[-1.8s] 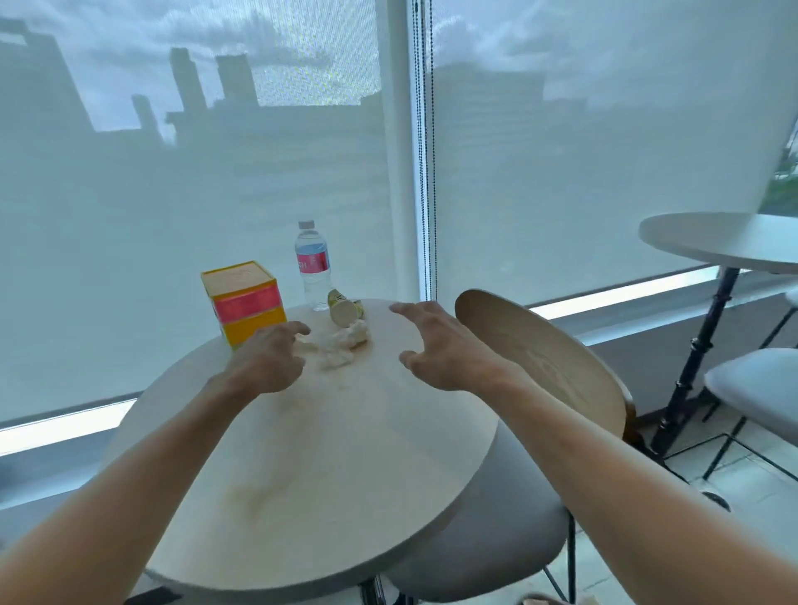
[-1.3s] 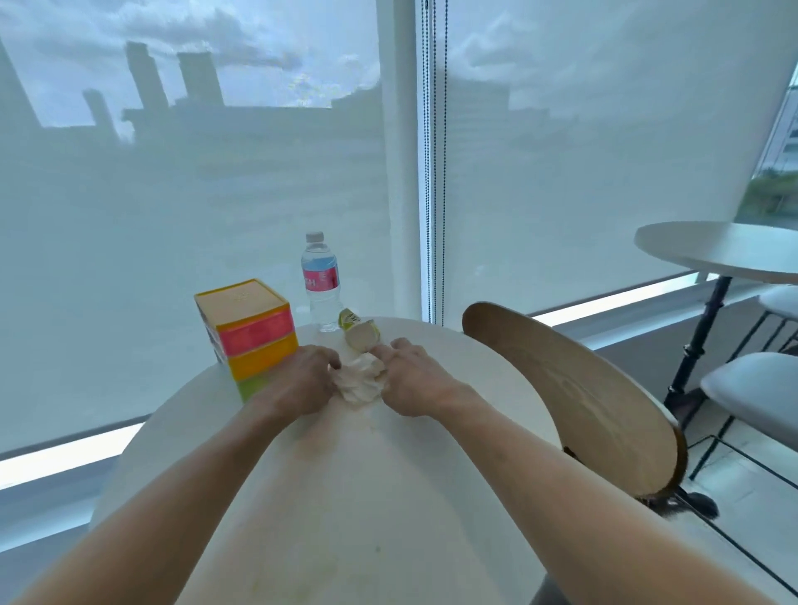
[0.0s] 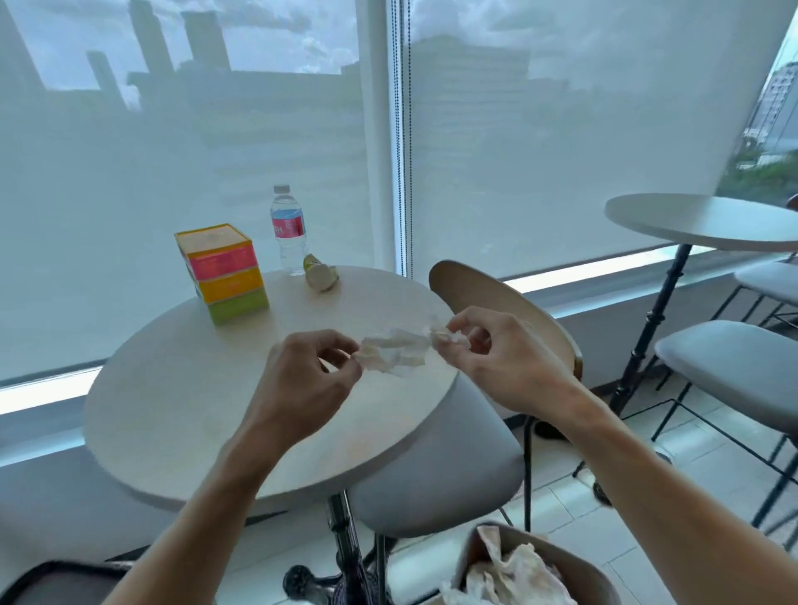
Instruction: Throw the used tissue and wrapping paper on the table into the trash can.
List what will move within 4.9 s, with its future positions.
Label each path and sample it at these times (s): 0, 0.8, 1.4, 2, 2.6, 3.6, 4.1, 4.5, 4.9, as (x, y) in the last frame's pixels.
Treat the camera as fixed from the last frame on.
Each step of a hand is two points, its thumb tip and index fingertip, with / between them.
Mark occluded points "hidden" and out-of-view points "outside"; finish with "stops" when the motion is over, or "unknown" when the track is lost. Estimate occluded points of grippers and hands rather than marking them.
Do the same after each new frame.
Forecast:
crumpled white tissue: (397, 349) (568, 520) outside hidden hidden hidden hidden hidden hidden
green and white wrapping paper: (319, 274) (319, 274) (319, 274) (319, 274) (326, 268) (485, 351) (538, 540) outside outside
left hand: (358, 357)/(364, 356) (533, 539)/(539, 550) (534, 514)/(533, 505) (339, 291)/(342, 295) (320, 281)/(324, 279) (437, 367)/(438, 346) (542, 461)/(542, 449) (527, 502)/(535, 494) (416, 492)/(425, 485)
right hand: (432, 331)/(442, 337) (577, 563)/(569, 543) (543, 487)/(533, 475) (391, 303)/(388, 301) (351, 288)/(350, 288) (485, 348)/(478, 344) (559, 529)/(554, 537) outside/(537, 596) (510, 493)/(499, 475)

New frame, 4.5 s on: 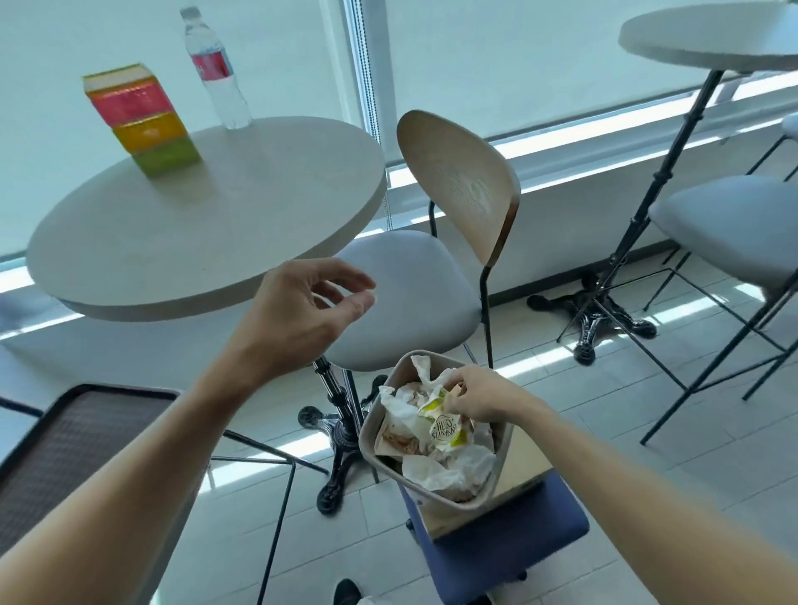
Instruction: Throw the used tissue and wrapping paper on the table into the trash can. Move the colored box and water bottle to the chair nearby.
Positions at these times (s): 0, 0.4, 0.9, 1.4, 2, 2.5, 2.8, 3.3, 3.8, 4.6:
green and white wrapping paper: (443, 422) (433, 445) (433, 445) hidden hidden hidden hidden hidden hidden hidden
pink, orange and green box: (142, 121) (142, 121) (142, 121) (142, 121) (142, 121) (137, 114) (113, 115) outside outside outside
left hand: (372, 295)/(378, 288) (261, 283)/(267, 277) (88, 227)/(89, 223) (54, 163)/(52, 150) (72, 73)/(65, 89) (89, 75)/(119, 102) (66, 79)/(97, 106) outside outside outside
right hand: (446, 409)/(437, 395) (393, 305)/(392, 295) (218, 194)/(218, 193) (111, 108)/(115, 121) (134, 47)/(175, 87) (136, 70)/(139, 106) (117, 71)/(114, 103) outside outside outside

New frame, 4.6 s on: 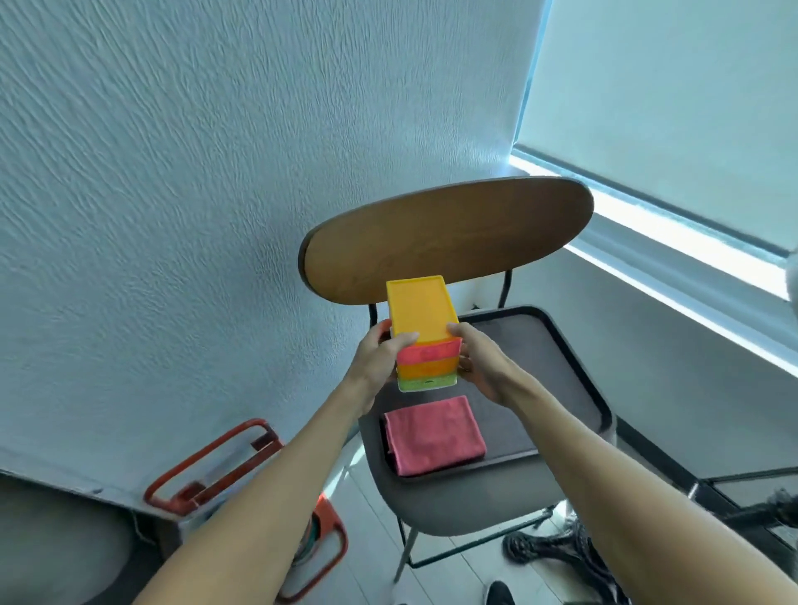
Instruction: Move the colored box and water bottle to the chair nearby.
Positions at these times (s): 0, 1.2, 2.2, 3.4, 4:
pink, orange and green box: (424, 333) (401, 358) (391, 364) stops
left hand: (419, 331)/(410, 323) (398, 352)/(391, 340) (506, 263)/(512, 256) outside outside
right hand: (448, 325)/(433, 340) (419, 347)/(405, 360) (562, 240)/(555, 236) outside outside

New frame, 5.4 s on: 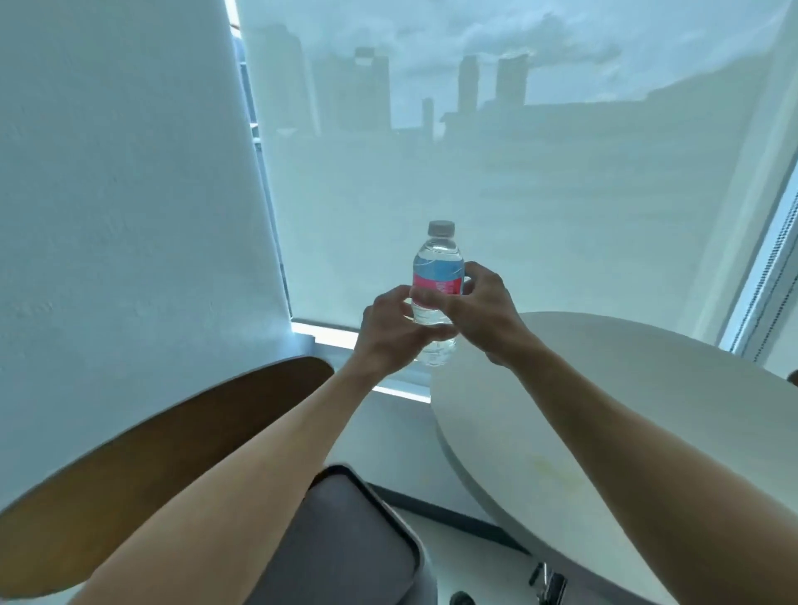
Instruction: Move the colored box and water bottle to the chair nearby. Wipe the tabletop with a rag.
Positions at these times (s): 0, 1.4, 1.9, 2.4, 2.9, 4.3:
clear water bottle: (438, 289) (234, 507) (221, 548) (223, 551) (220, 544) (213, 543)
left hand: (455, 325)/(434, 298) (212, 544)/(194, 507) outside/(167, 571) outside/(166, 572) (197, 604)/(164, 570) outside
right hand: (414, 290)/(436, 274) (197, 524)/(220, 492) (199, 563)/(212, 528) (197, 571)/(222, 518) (210, 566)/(220, 536) outside

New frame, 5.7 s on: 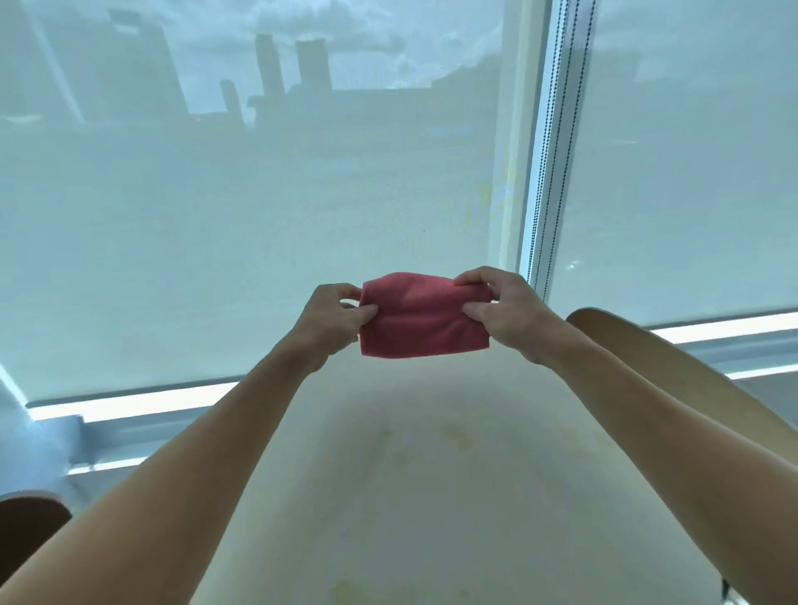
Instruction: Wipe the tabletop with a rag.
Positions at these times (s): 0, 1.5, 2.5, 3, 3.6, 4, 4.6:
pink rag: (423, 316) (385, 310) (241, 429) (233, 548) outside (389, 345) (343, 358)
left hand: (374, 308)/(376, 305) (253, 398)/(259, 386) (197, 397)/(228, 383) (188, 418)/(233, 421) (235, 427)/(287, 430) (241, 427)/(291, 424) (257, 425)/(296, 424)
right hand: (465, 308)/(451, 283) (396, 316)/(396, 310) (260, 429)/(237, 420) (280, 523)/(241, 537) (345, 569)/(290, 600) (406, 332)/(387, 327) (368, 359)/(350, 354)

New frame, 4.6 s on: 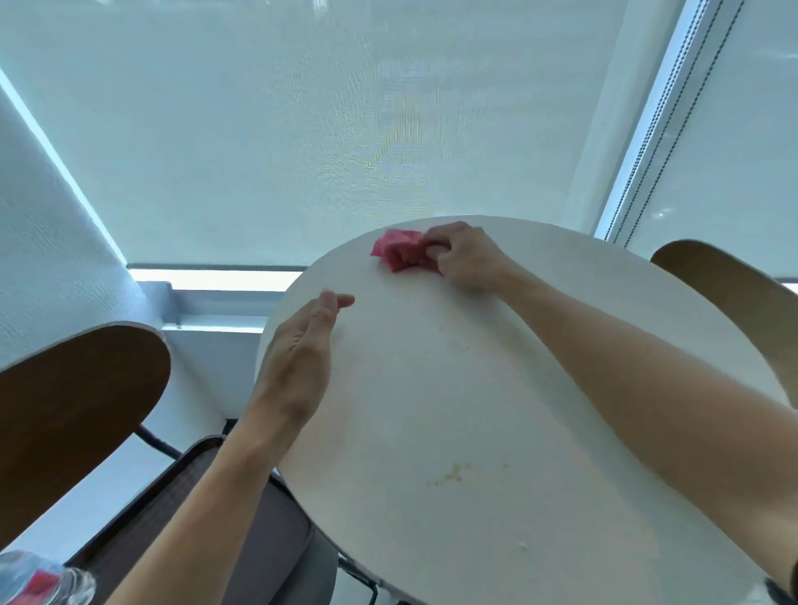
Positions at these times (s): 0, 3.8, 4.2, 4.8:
pink rag: (407, 250) (616, 277) (504, 296) (448, 459)
right hand: (431, 254)/(413, 248) (641, 304)/(601, 291) (549, 312)/(510, 292) (513, 451)/(456, 441)

